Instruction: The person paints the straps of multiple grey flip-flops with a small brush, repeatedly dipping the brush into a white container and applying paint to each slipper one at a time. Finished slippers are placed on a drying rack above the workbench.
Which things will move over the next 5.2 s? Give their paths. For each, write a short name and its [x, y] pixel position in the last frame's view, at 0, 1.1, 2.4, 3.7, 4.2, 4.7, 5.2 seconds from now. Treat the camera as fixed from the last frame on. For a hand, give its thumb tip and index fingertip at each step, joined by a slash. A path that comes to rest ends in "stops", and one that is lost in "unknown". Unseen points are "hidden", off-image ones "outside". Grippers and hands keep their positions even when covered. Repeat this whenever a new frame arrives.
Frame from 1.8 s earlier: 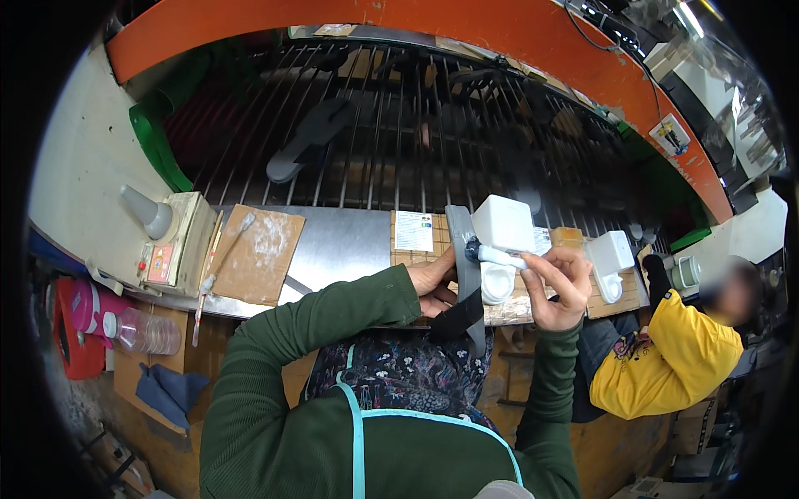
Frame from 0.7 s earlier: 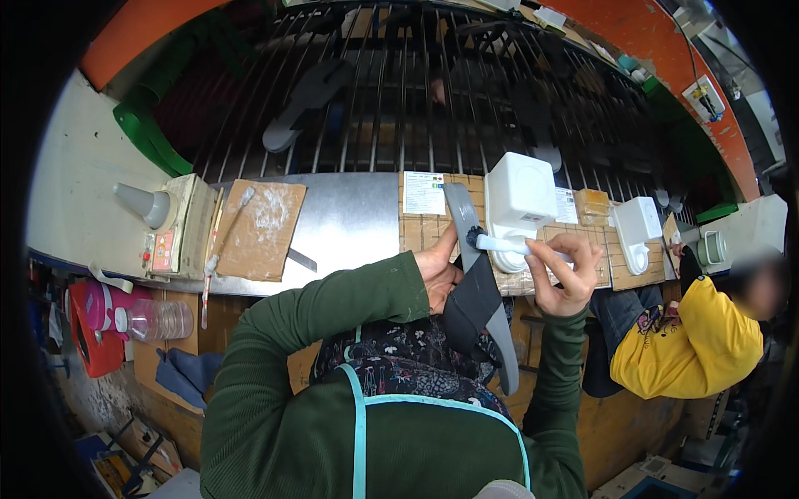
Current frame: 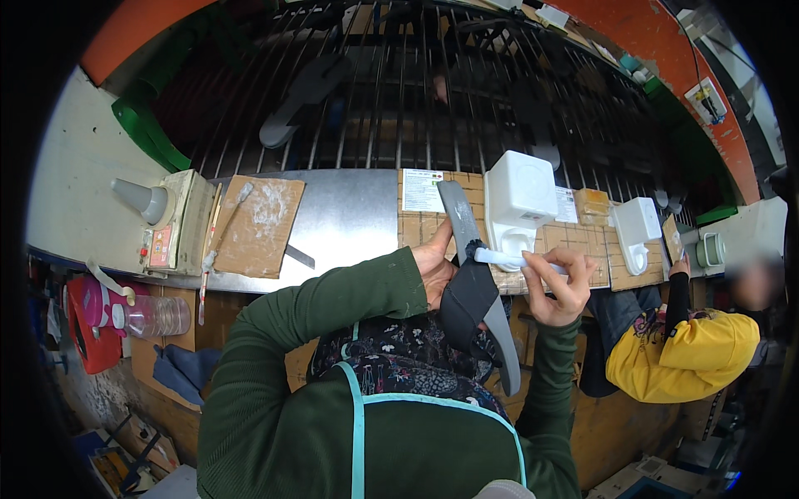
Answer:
grey flip-flop with black strap: [478, 287] [448, 243] [404, 220] [470, 232] [473, 237] stops
small white brush: [508, 259] [569, 290] [533, 265] [499, 249] [517, 226] [525, 229] [520, 239]
left hand: [445, 206]/[484, 280] [396, 185]/[433, 186] [380, 204]/[382, 194] [455, 246]/[450, 224] [456, 260]/[453, 238] [458, 261]/[456, 238] [455, 257]/[456, 230]
right hand: [523, 269]/[529, 253] [553, 300]/[551, 283] [544, 280]/[547, 278] [506, 270]/[510, 261] [527, 248]/[536, 240] [536, 250]/[549, 236] [532, 258]/[545, 241]

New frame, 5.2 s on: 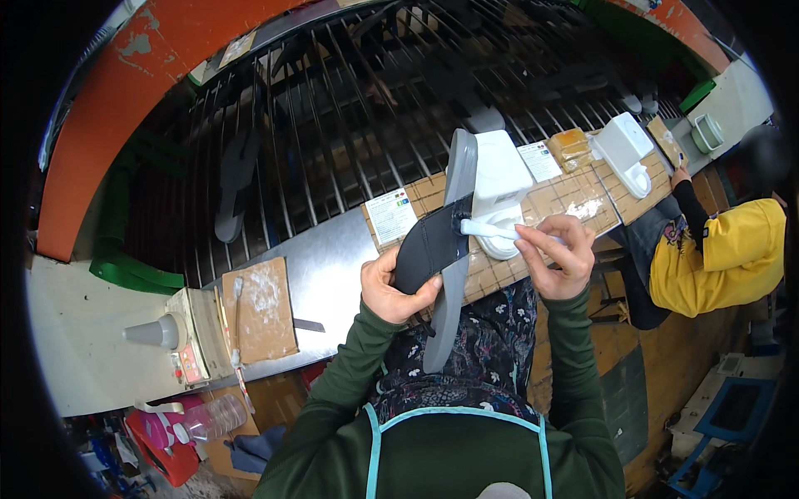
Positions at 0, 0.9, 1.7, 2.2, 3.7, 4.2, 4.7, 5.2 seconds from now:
grey flip-flop with black strap: [451, 249] [446, 242] [444, 242] [431, 231] [444, 239] [445, 236] [438, 225] [428, 222]
small white brush: [496, 232] [494, 248] [491, 230] [478, 271] [493, 251] [490, 263] [483, 274] [475, 296]
left hand: [436, 280]/[427, 252] [428, 267]/[422, 241] [419, 248]/[421, 226] [413, 240]/[405, 220] [433, 261]/[422, 236] [430, 257]/[422, 230] [425, 241]/[415, 217] [415, 231]/[405, 207]
right hand: [518, 245]/[521, 225] [514, 256]/[518, 237] [506, 249]/[511, 231] [492, 289]/[488, 276] [511, 266]/[518, 249] [509, 276]/[512, 258] [502, 283]/[506, 265] [496, 297]/[497, 279]

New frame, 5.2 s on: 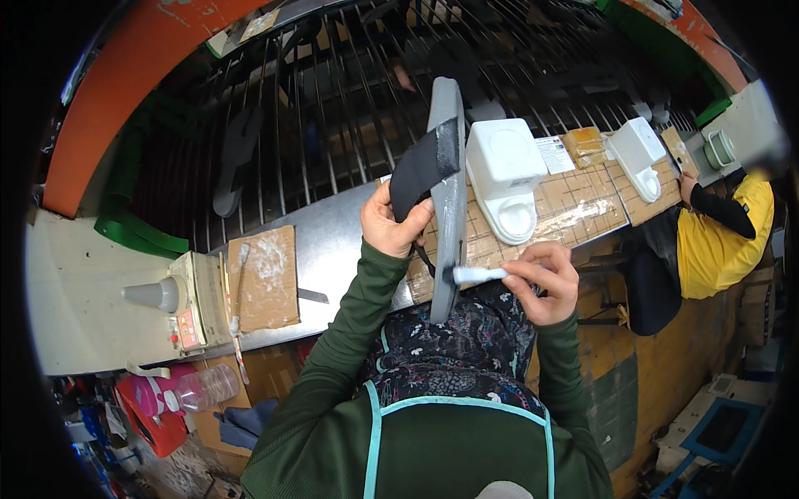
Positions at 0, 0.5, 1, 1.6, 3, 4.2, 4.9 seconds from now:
grey flip-flop with black strap: [443, 197] [432, 205] [403, 181] [411, 189] [401, 170] [441, 167] [438, 151]
small white brush: [484, 274] [486, 216] [488, 264] [495, 239] [487, 243] [486, 183] [480, 164]
left hand: [430, 205]/[422, 182] [418, 212]/[401, 177] [409, 206]/[381, 186] [426, 220]/[392, 199] [407, 187]/[376, 173] [424, 143]/[410, 152] [419, 127]/[431, 142]
right hand: [505, 277]/[507, 259] [494, 245]/[494, 234] [500, 284]/[499, 270] [506, 254]/[511, 238] [503, 262]/[510, 244] [508, 205]/[515, 186] [505, 181]/[507, 159]

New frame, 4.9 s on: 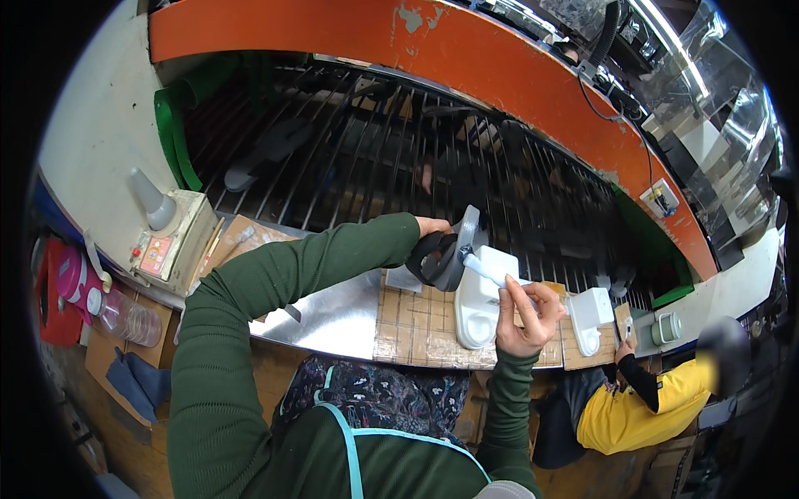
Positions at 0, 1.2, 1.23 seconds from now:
grey flip-flop with black strap: [452, 252] [434, 313] [434, 310]
small white brush: [489, 273] [473, 302] [473, 298]
left hand: [451, 228]/[449, 243] [423, 290]/[432, 309] [422, 290]/[432, 309]

